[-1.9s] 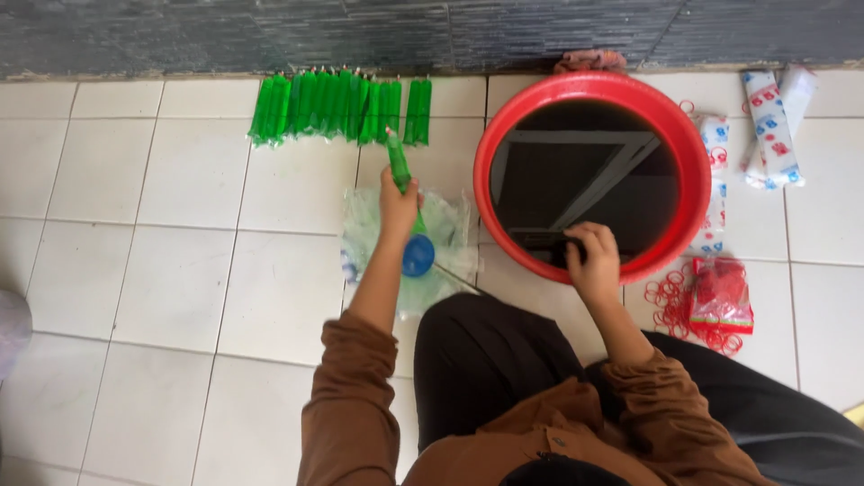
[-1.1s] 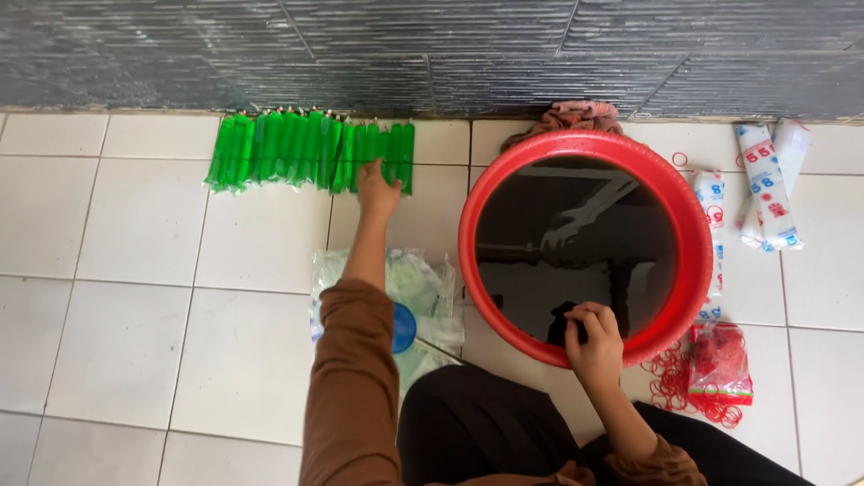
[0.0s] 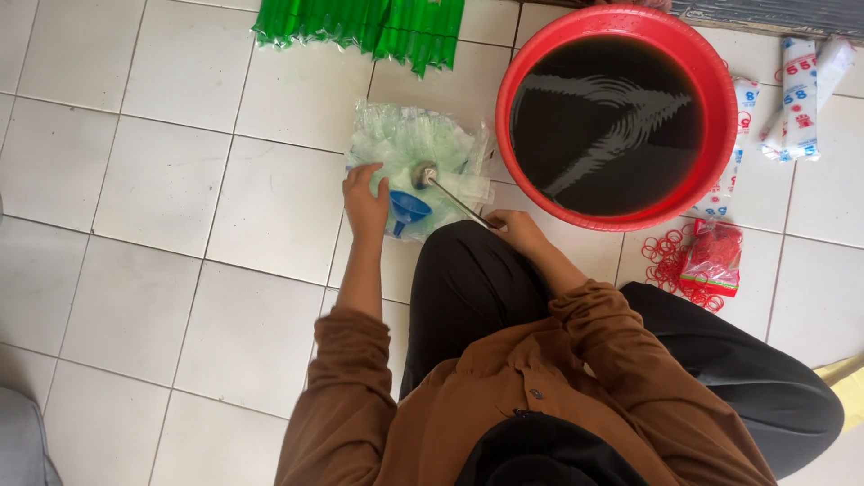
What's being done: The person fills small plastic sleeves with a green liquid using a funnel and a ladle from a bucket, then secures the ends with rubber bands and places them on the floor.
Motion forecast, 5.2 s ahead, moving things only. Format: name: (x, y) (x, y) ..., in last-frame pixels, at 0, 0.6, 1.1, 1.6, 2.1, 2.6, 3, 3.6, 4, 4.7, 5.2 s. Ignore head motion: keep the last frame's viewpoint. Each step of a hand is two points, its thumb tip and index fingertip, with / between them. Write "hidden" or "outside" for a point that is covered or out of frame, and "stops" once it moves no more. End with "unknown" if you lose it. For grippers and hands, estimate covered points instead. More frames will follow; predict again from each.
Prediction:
blue plastic funnel: (406, 211) (406, 211) (409, 213) (510, 126) (704, 166) (704, 187) (690, 203) (657, 177) (544, 91) (552, 74) (582, 68)
metal ladle: (456, 198) (469, 155) (386, 162) (663, 44) outside outside (848, 200) (792, 141) (717, 170) (685, 193) (847, 114)
clear plastic sleeve: hidden (395, 169) (302, 204) (431, 178) (651, 181) (652, 244) (675, 233) (667, 226) (595, 181) (585, 156) (581, 146)
left hand: (383, 178)/(380, 165) (376, 155)/(374, 151) (285, 187)/(240, 184) (454, 173)/(419, 142) (656, 186)/(639, 189) (687, 221)/(668, 220) (682, 237)/(667, 231) (700, 233)/(675, 238) (604, 152)/(611, 126) (610, 123)/(596, 121) (621, 115)/(604, 119)
right hand: (488, 231)/(484, 221) (477, 210)/(492, 208) (416, 219)/(435, 204) (529, 158)/(590, 166) (759, 216)/(831, 262) (777, 253)/(836, 302) (776, 265)/(828, 298) (744, 247)/(803, 264) (719, 229)/(715, 214) (704, 219)/(698, 211) outside

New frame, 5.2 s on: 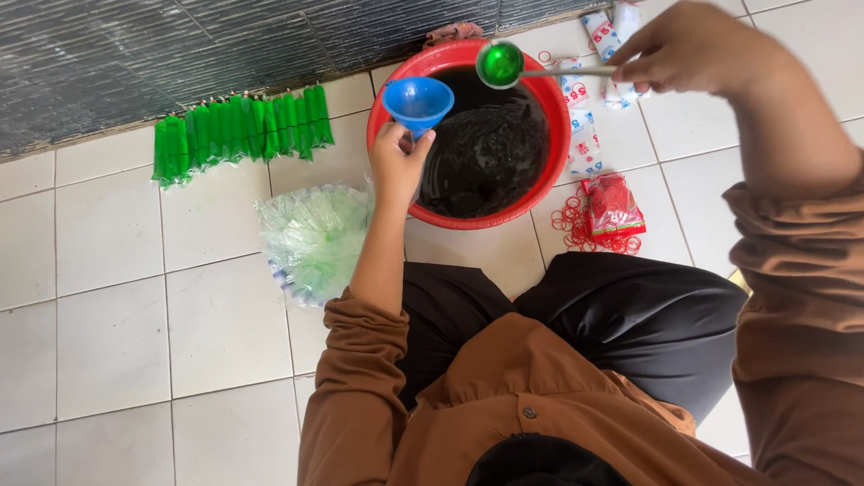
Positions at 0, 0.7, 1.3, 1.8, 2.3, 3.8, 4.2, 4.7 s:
blue plastic funnel: (417, 104) (429, 96) (406, 94) (391, 102) (392, 106) (403, 116) (395, 119) (407, 117)
metal ladle: (556, 72) (483, 101) (519, 65) (522, 169) (518, 153) (538, 109) (525, 178) (537, 103)
left hand: (432, 132)/(422, 140) (442, 124)/(429, 122) (420, 121)/(415, 121) (408, 124)/(402, 125) (409, 129)/(403, 126) (416, 137)/(411, 136) (409, 142)/(403, 137) (422, 141)/(417, 141)
right hand: (623, 75)/(611, 78) (549, 135)/(525, 119) (579, 119)/(555, 87) (554, 194)/(551, 187) (567, 143)/(557, 142) (580, 152)/(563, 126) (552, 188)/(543, 181) (607, 96)/(581, 101)

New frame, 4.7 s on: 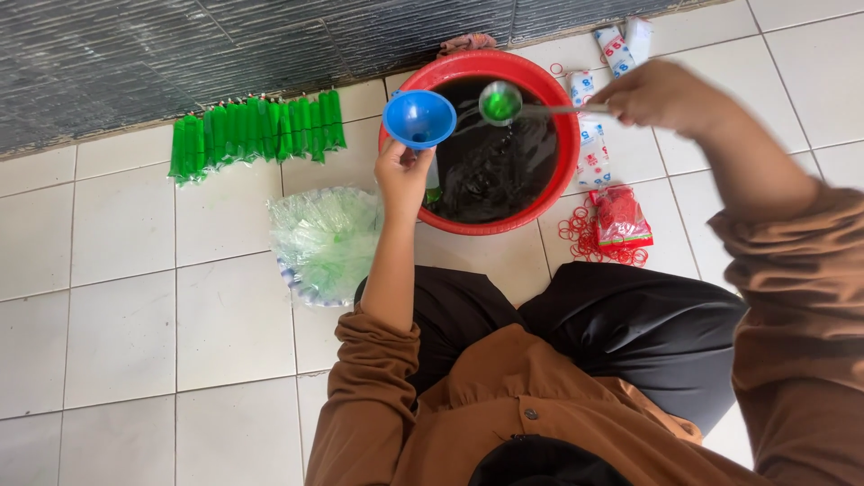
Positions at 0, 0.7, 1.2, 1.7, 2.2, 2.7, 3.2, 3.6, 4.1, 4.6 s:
blue plastic funnel: (420, 120) (436, 111) (411, 112) (403, 116) (403, 118) (416, 120) (437, 129) (430, 129) (437, 126) (442, 124)
metal ladle: (548, 109) (489, 115) (487, 88) (528, 174) (517, 193) (549, 83) (500, 130) (484, 144) (554, 152) (535, 188)
clear plastic sleeve: (432, 175) (448, 168) (430, 164) (424, 170) (426, 174) (432, 171) (448, 180) (444, 179) (446, 179) (452, 178)
left hand: (434, 143)/(428, 143) (454, 135)/(445, 125) (432, 127)/(424, 130) (423, 134)/(415, 133) (423, 136)/(417, 136) (437, 140)/(428, 143) (453, 150)/(442, 147) (448, 145)/(438, 146) (457, 144)/(445, 143) (457, 140)/(450, 142)
right hand: (617, 104)/(591, 109) (583, 140)/(532, 124) (569, 140)/(555, 120) (558, 189)/(553, 184) (546, 191)/(544, 189) (643, 72)/(619, 75) (567, 139)/(543, 127) (586, 187)/(545, 167) (594, 181)/(581, 166) (564, 194)/(556, 191)

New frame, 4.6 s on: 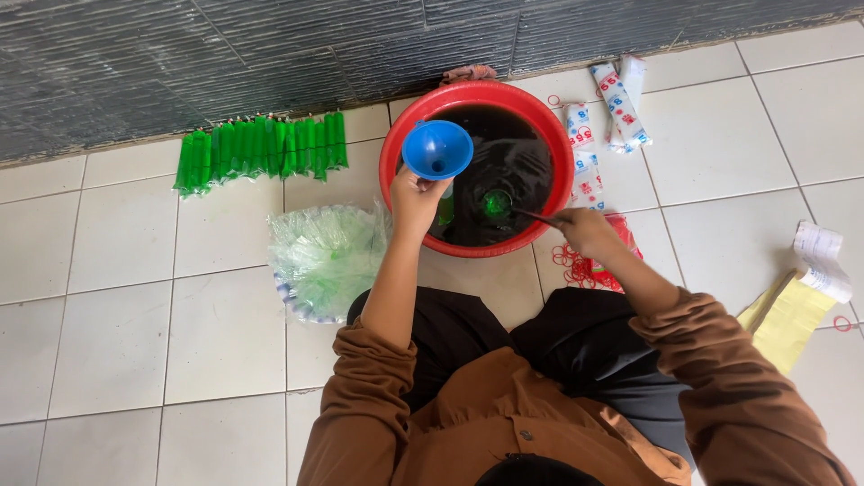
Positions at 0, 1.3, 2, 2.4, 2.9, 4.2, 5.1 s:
blue plastic funnel: (437, 151) (448, 150) (434, 147) (434, 148) (434, 151) (417, 164) (364, 184)
metal ladle: (528, 215) (504, 163) (550, 131) (534, 218) (524, 227) (543, 182) (475, 241)
clear plastic sleeve: (445, 203) (450, 202) (444, 200) (443, 201) (442, 204) (431, 211) (400, 217)
left hand: (451, 167)/(444, 168) (463, 172)/(449, 159) (450, 165)/(441, 165) (447, 167)/(440, 167) (449, 170)/(441, 169) (433, 183)/(426, 180) (386, 199)/(377, 212)
right hand: (555, 221)/(548, 218) (577, 207)/(550, 177) (617, 207)/(603, 173) (570, 242)/(558, 228) (562, 246)/(551, 234) (597, 230)/(587, 204) (524, 292)/(511, 272)

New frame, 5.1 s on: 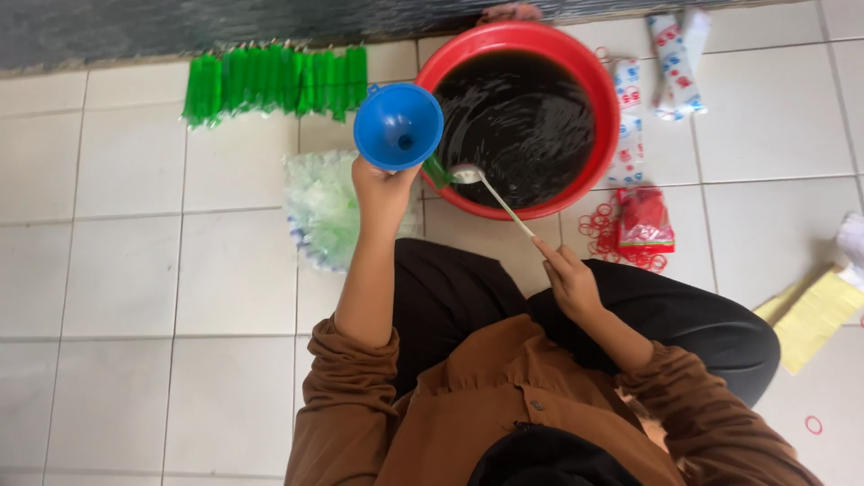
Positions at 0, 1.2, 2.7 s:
blue plastic funnel: (398, 128) (300, 204) (347, 216)
clear plastic sleeve: (433, 170) hidden (291, 230)
left hand: (421, 147)/(410, 162) (334, 212)/(330, 208) (286, 214)/(287, 207)
right hand: (548, 263)/(537, 241) (324, 229)/(308, 145) (348, 213)/(343, 197)

